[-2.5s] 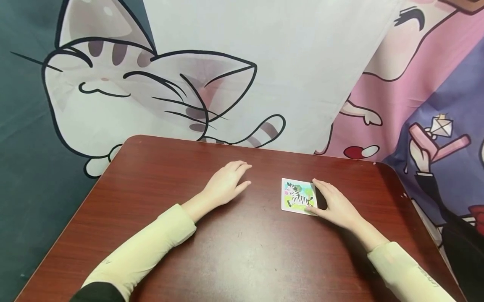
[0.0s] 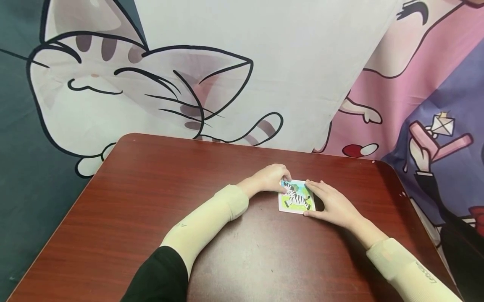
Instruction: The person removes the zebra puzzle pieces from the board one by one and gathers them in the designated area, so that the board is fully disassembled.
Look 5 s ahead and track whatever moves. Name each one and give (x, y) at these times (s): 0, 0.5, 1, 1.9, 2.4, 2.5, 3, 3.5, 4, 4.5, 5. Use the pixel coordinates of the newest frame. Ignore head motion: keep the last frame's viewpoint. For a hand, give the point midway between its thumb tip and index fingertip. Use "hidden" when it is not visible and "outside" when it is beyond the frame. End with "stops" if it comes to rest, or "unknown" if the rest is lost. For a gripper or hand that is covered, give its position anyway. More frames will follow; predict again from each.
blue corner puzzle piece with zebra ears: (286, 185) (286, 184) (288, 183) (275, 179) (251, 177) (247, 176) (222, 175) (206, 175) (200, 176) stops
left hand: (289, 188) (289, 188) (290, 184) (279, 175) (254, 172) (250, 171) (224, 170) (206, 171) (200, 171) stops

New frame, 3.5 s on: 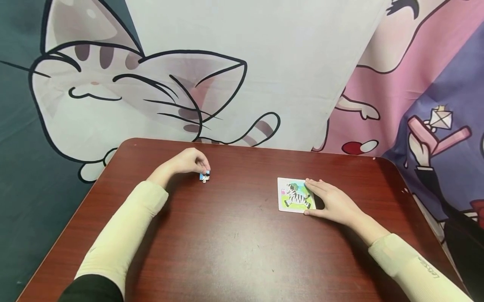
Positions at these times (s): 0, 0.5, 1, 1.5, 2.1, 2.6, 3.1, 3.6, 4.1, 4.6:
left hand: (205, 172) (199, 173) (200, 173) (201, 171) (225, 168) (251, 170) (271, 174) (283, 178) (289, 180) (289, 182)

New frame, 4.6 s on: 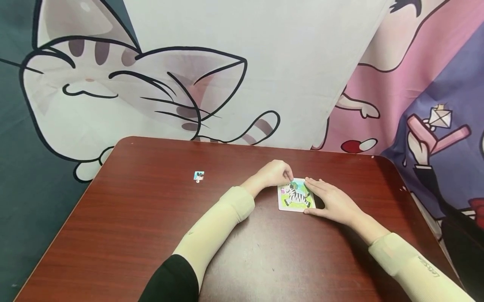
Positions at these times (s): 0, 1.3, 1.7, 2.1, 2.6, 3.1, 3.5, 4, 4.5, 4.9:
blue-green edge puzzle piece with zebra mane: (295, 185) (295, 186) (295, 185) (296, 185) (295, 184) (288, 181) (277, 179) (256, 178) (237, 176) (229, 177)
left hand: (289, 181) (292, 185) (292, 184) (293, 183) (294, 182) (286, 178) (274, 176) (254, 174) (234, 171) (225, 172)

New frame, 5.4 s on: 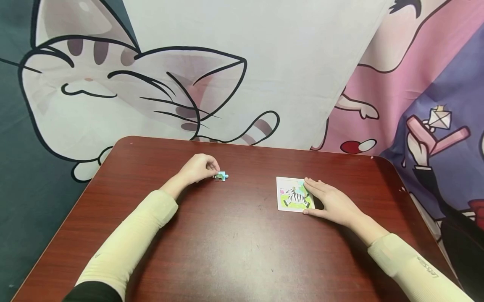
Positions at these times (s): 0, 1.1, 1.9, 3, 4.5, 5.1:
left hand: (216, 172) (215, 173) (215, 172) (264, 173) (300, 182) (298, 182)

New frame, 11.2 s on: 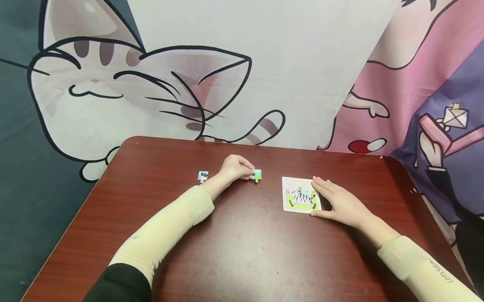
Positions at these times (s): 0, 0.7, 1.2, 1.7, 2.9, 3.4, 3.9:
left hand: (254, 172) (249, 175) (247, 174) (247, 174) (247, 172) (259, 168) (279, 178)

